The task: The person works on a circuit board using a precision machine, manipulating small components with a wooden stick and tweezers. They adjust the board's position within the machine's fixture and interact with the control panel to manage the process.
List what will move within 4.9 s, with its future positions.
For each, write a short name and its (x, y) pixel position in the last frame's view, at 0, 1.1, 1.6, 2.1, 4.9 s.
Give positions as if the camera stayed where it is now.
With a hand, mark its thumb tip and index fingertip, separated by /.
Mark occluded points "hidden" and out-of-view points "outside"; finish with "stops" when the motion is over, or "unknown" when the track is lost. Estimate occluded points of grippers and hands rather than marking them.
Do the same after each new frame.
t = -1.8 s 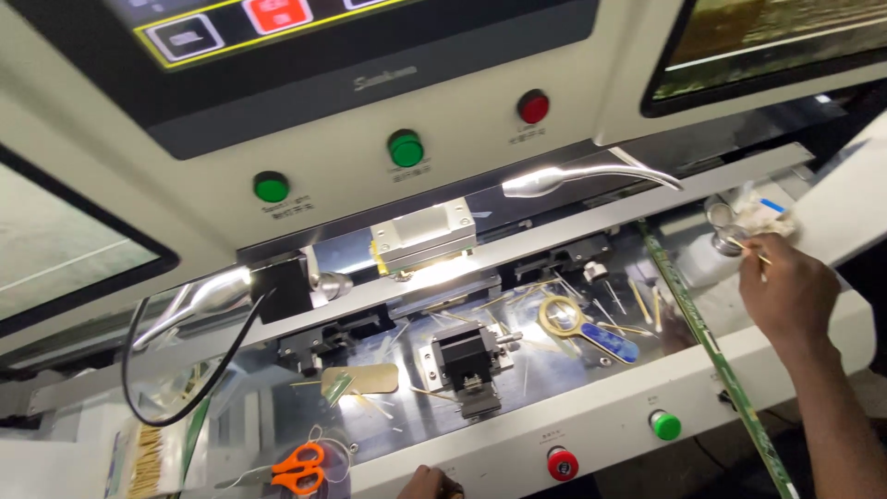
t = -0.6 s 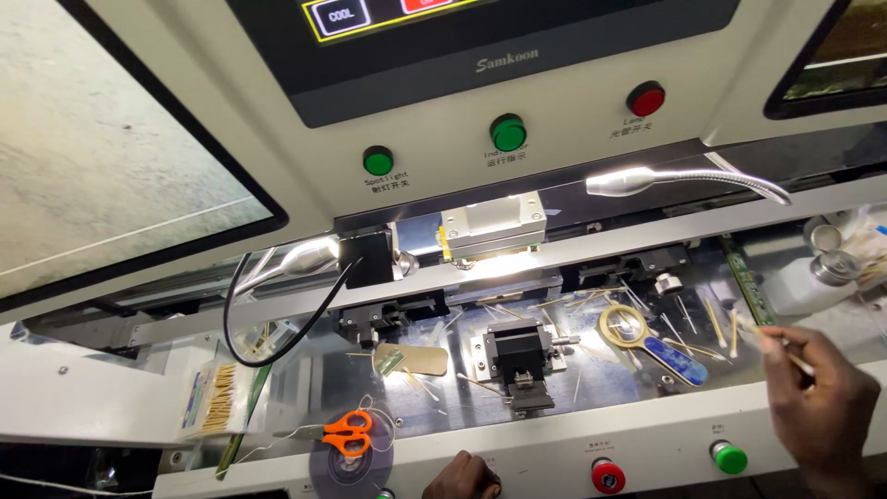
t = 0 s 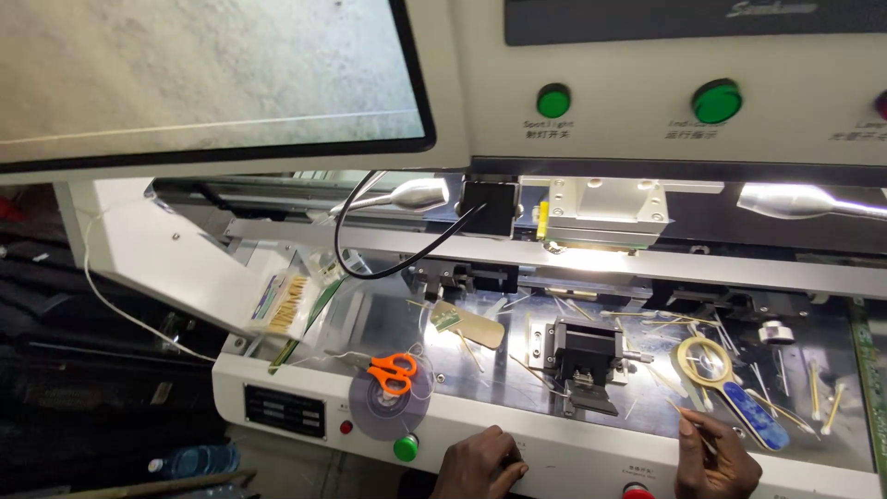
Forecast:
wooden cotton swab: (693, 428) (708, 417) hidden hidden (697, 426)
left hand: (524, 466)/(510, 461) (524, 468)/(506, 466) (523, 468)/(503, 465) (523, 468)/(503, 465) (540, 456)/(509, 464)

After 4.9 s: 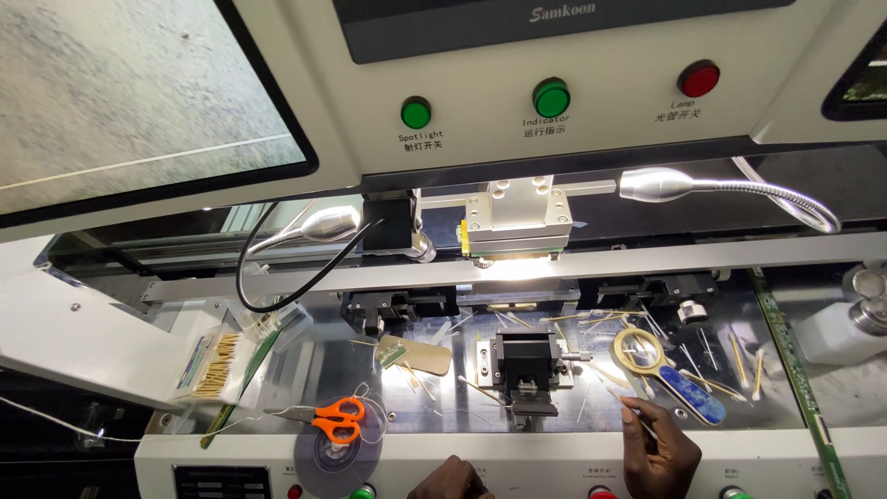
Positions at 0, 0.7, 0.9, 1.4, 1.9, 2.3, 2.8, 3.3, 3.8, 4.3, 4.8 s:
hinged metal fixture plate: (534, 406) (534, 406) (534, 406) (533, 433) stops
left hand: (494, 479)/(468, 495) (512, 468)/(478, 401) (539, 458)/(521, 400) (516, 450)/(505, 441) (528, 446)/(542, 437) (530, 452)/(540, 427) (518, 440)/(533, 442) (514, 381)/(504, 416) stops

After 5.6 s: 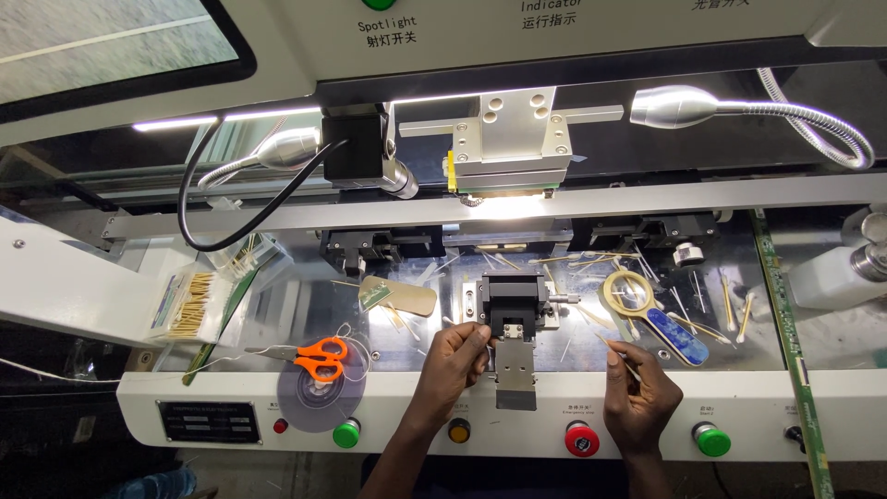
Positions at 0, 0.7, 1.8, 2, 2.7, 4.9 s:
wooden cotton swab: (619, 359) (619, 357) (620, 358) (619, 357) (618, 356) outside
left hand: (488, 328)/(497, 350) (491, 365)/(495, 370) (494, 370)/(489, 376) (495, 370)/(489, 375) (478, 369)/(485, 378) unknown
right hand: (616, 354)/(613, 345) (615, 353)/(612, 344) (615, 352)/(611, 343) (614, 352)/(611, 344) (614, 351)/(611, 342) outside

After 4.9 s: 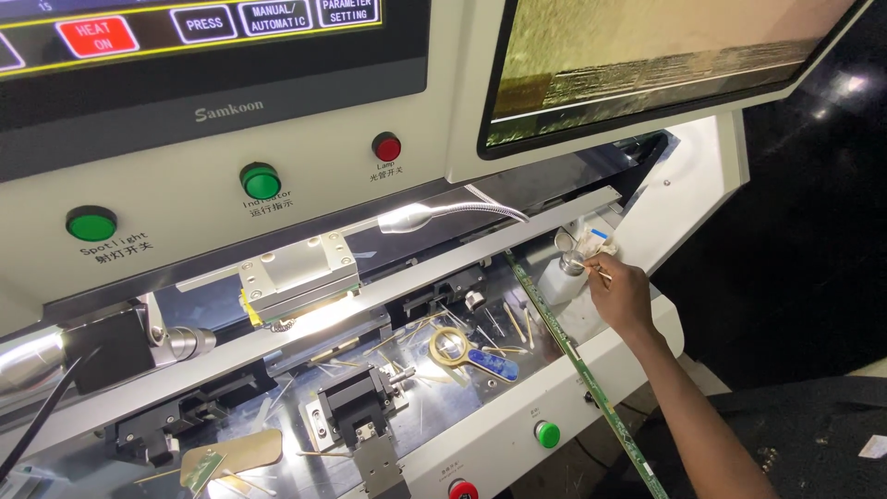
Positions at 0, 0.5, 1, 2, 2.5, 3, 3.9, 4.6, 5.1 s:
wooden cotton swab: (593, 269) (586, 269) (424, 320) (350, 301) (331, 306) (334, 306) (345, 296) stops
right hand: (591, 272)/(582, 267) (580, 267)/(575, 263) (420, 323)/(410, 321) (345, 304)/(335, 302) (328, 313)/(330, 315) (337, 314)/(350, 323) (346, 303)/(336, 297) (343, 303)/(341, 301) (339, 300)/(346, 299)

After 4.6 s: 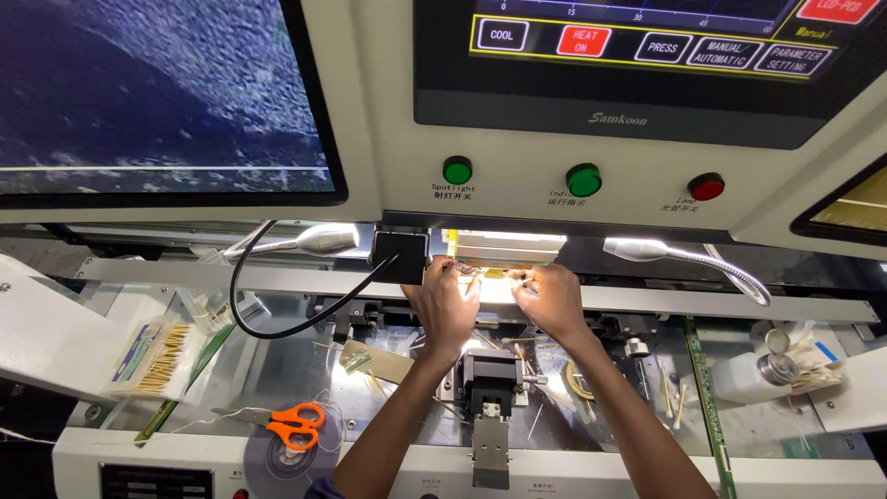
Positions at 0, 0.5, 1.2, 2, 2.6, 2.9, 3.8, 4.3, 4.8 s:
wooden cotton swab: (518, 281) (519, 282) (518, 284) (516, 314) (592, 383) (598, 435) (725, 443) (754, 482) outside
long green circuit board: (712, 424) (712, 424) (712, 424) (712, 424) (712, 424) (712, 424) (737, 496) outside outside
left hand: (474, 285)/(463, 276) (477, 279)/(464, 270) (477, 279)/(465, 271) (465, 280)/(463, 276) (462, 282)/(461, 282) (453, 296)/(459, 285) (443, 397)/(450, 376) (429, 428)/(439, 412) outside
right hand: (519, 289)/(517, 286) (515, 285)/(522, 287) (508, 287)/(509, 282) (492, 305)/(499, 306) (571, 373)/(571, 370) (584, 419)/(583, 417) (710, 441)/(734, 449) (732, 476)/(730, 498) outside

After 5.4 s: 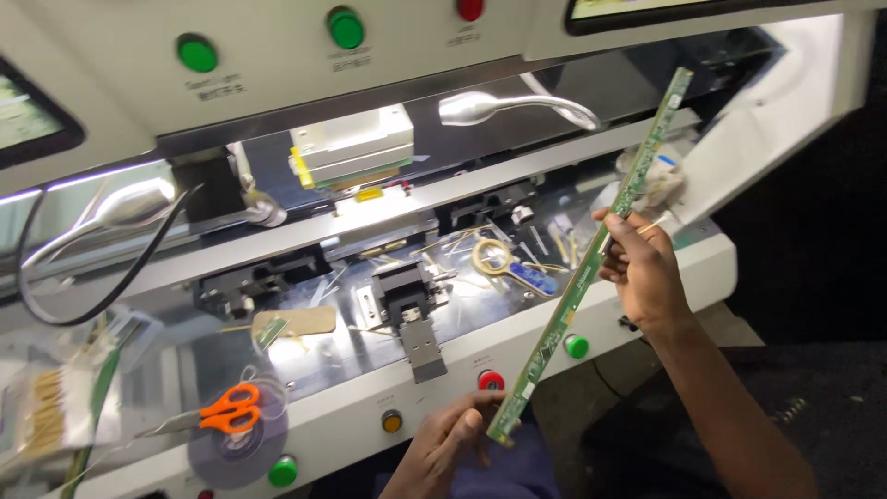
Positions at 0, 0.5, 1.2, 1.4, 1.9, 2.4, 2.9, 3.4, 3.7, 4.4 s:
wooden cotton swab: (651, 225) (566, 218) (574, 210) (562, 184) (541, 155) (525, 164) (508, 173) (509, 171) (509, 173) (515, 170)
long green circuit board: (593, 258) (400, 232) (404, 169) (449, 131) (483, 120) (469, 122) (453, 132) stops
left hand: (481, 406)/(513, 397) (370, 388)/(383, 391) (350, 331)/(364, 349) (350, 278)/(355, 281) (336, 227)/(334, 220) (335, 230)/(332, 217) (334, 208)/(332, 213) (345, 209)/(338, 216) (344, 208)/(341, 212) (332, 207)/(328, 227)
right hand: (610, 220)/(594, 220) (526, 214)/(522, 214) (535, 203)/(557, 225) (525, 178)/(547, 200) (509, 159)/(501, 177) (499, 173)/(499, 180) (488, 181)/(477, 170) (490, 177)/(482, 171) (489, 174)/(483, 167) (491, 173)/(485, 163)

